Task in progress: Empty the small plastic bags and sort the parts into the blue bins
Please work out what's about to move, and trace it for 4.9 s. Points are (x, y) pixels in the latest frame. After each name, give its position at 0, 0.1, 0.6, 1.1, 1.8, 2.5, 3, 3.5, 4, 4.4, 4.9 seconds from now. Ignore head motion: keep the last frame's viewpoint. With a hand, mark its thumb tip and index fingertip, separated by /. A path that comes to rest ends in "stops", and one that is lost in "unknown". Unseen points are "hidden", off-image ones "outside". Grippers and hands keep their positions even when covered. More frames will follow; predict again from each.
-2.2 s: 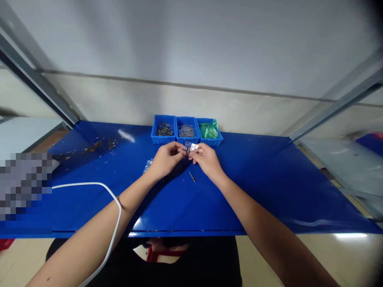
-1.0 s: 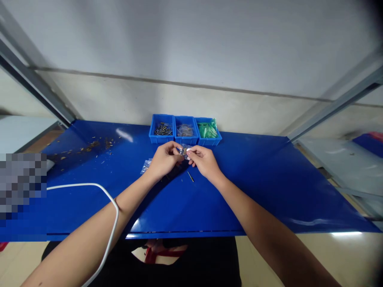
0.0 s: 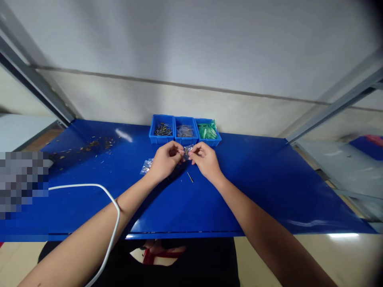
small clear plastic bag: (187, 151) (188, 151) (187, 130) hidden hidden hidden hidden hidden hidden hidden hidden
small clear plastic bag: hidden hidden (197, 156) (198, 158) (191, 155) (187, 151) (188, 149) (187, 150) (185, 158) (191, 155) (190, 154)
left hand: (188, 153)/(183, 153) (188, 154)/(184, 153) (186, 145)/(184, 130) (180, 155)/(188, 155) (190, 155)/(188, 151) (188, 151)/(184, 156) (188, 153)/(185, 154) (190, 158)/(186, 150) (185, 154)/(185, 155) (188, 154)/(190, 153) (188, 154)/(187, 152)
right hand: (186, 152)/(193, 153) (186, 152)/(192, 153) (198, 146)/(199, 146) (194, 160)/(194, 153) (189, 150)/(193, 150) (184, 155)/(187, 153) (187, 154)/(189, 150) (186, 153)/(189, 152) (188, 149)/(188, 152) (193, 148)/(193, 149) (195, 149)/(193, 150)

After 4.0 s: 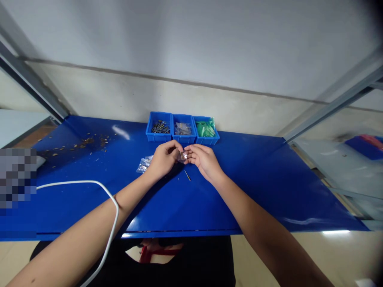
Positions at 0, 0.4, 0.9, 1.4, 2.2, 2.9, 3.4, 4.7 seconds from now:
small clear plastic bag: (183, 156) (189, 153) (188, 152) (184, 129) hidden hidden hidden hidden
small clear plastic bag: hidden hidden hidden hidden hidden (178, 155) (188, 147) (186, 150)
left hand: (183, 152)/(182, 153) (185, 152)/(188, 151) (185, 152)/(184, 150) (184, 153)/(184, 125) (165, 146)/(171, 147) (173, 143)/(176, 145) (195, 158)/(185, 159) (188, 161)/(181, 162)
right hand: (185, 147)/(185, 150) (190, 146)/(191, 147) (192, 147)/(190, 148) (194, 147)/(193, 147) (170, 181)/(167, 171) (183, 152)/(179, 157) (190, 145)/(192, 149) (179, 153)/(184, 154)

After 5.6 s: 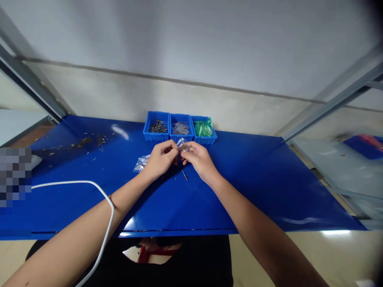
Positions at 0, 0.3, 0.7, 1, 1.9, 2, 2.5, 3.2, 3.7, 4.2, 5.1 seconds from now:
small clear plastic bag: (183, 146) (183, 145) (183, 146) (183, 148) (181, 148) (182, 148) (181, 129) hidden hidden hidden hidden
small clear plastic bag: (141, 164) (141, 164) (141, 164) (141, 164) (141, 164) (141, 164) hidden hidden hidden (165, 153) (183, 145)
single dark screw: (184, 175) (184, 175) (184, 175) (184, 175) (184, 175) (184, 175) (184, 175) (184, 175) (181, 168) (178, 163) hidden
left hand: (181, 151)/(177, 155) (184, 149)/(177, 154) (184, 149)/(180, 154) (186, 150)/(180, 152) (181, 146)/(181, 148) (181, 146)/(181, 150) (182, 138)/(180, 133) (158, 162)/(159, 150) (156, 164)/(159, 157) (168, 157)/(170, 151) (181, 146)/(174, 145)
right hand: (179, 154)/(180, 149) (178, 155)/(181, 154) (180, 154)/(184, 155) (181, 153)/(184, 156) (184, 147)/(184, 146) (186, 146)/(186, 145) (186, 151)/(183, 150) (178, 163)/(188, 168) (183, 171)/(187, 174) (182, 162)/(183, 167) (180, 151)/(182, 156)

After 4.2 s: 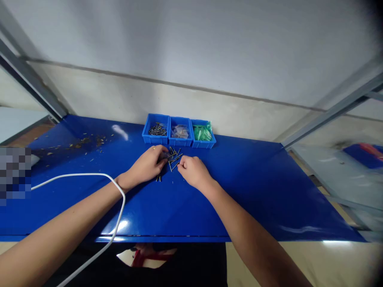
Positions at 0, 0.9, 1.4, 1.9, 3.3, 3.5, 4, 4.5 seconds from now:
small clear plastic bag: (163, 156) (179, 150) (177, 149) (178, 150) (179, 153) (179, 154) (179, 132) hidden
left hand: (166, 160)/(168, 154) (179, 150)/(172, 148) (181, 158)/(175, 147) (182, 157)/(176, 151) (182, 156)/(177, 155) (183, 155)/(178, 154) (181, 145)/(180, 131) (170, 153)/(175, 151)
right hand: (180, 166)/(181, 171) (178, 155)/(180, 159) (177, 154)/(180, 158) (177, 155)/(182, 159) (181, 154)/(186, 150) (182, 153)/(184, 153) (191, 149)/(190, 150) (188, 152)/(186, 152)

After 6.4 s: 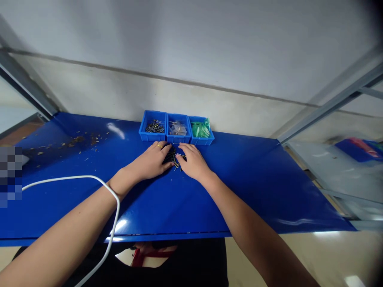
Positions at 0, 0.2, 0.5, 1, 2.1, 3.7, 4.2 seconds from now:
left hand: (172, 162)/(174, 148) (174, 161)/(179, 153) (175, 160)/(181, 154) (174, 160)/(181, 156) unknown
right hand: (177, 154)/(174, 147) (178, 155)/(174, 146) (179, 156)/(175, 146) (180, 157)/(174, 150) (189, 160)/(181, 155) (186, 161)/(177, 151) (186, 157)/(180, 155)

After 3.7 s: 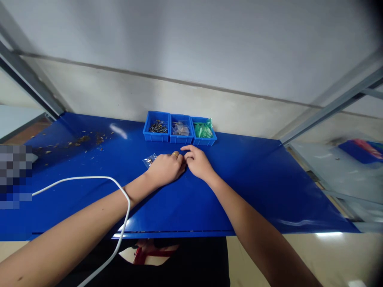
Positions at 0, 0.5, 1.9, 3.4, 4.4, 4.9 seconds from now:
bunch of dark screws: (184, 162) (186, 162) (184, 161) (192, 157) stops
left hand: (182, 164)/(179, 162) (184, 165)/(177, 169) (181, 160)/(176, 163) (183, 152)/(186, 145) (170, 166)/(177, 167) (178, 151)/(184, 151)
right hand: (188, 160)/(180, 151) (189, 157)/(183, 154) (188, 155)/(184, 154) (185, 148)/(192, 152) (197, 145)/(191, 144) (194, 145)/(189, 144)

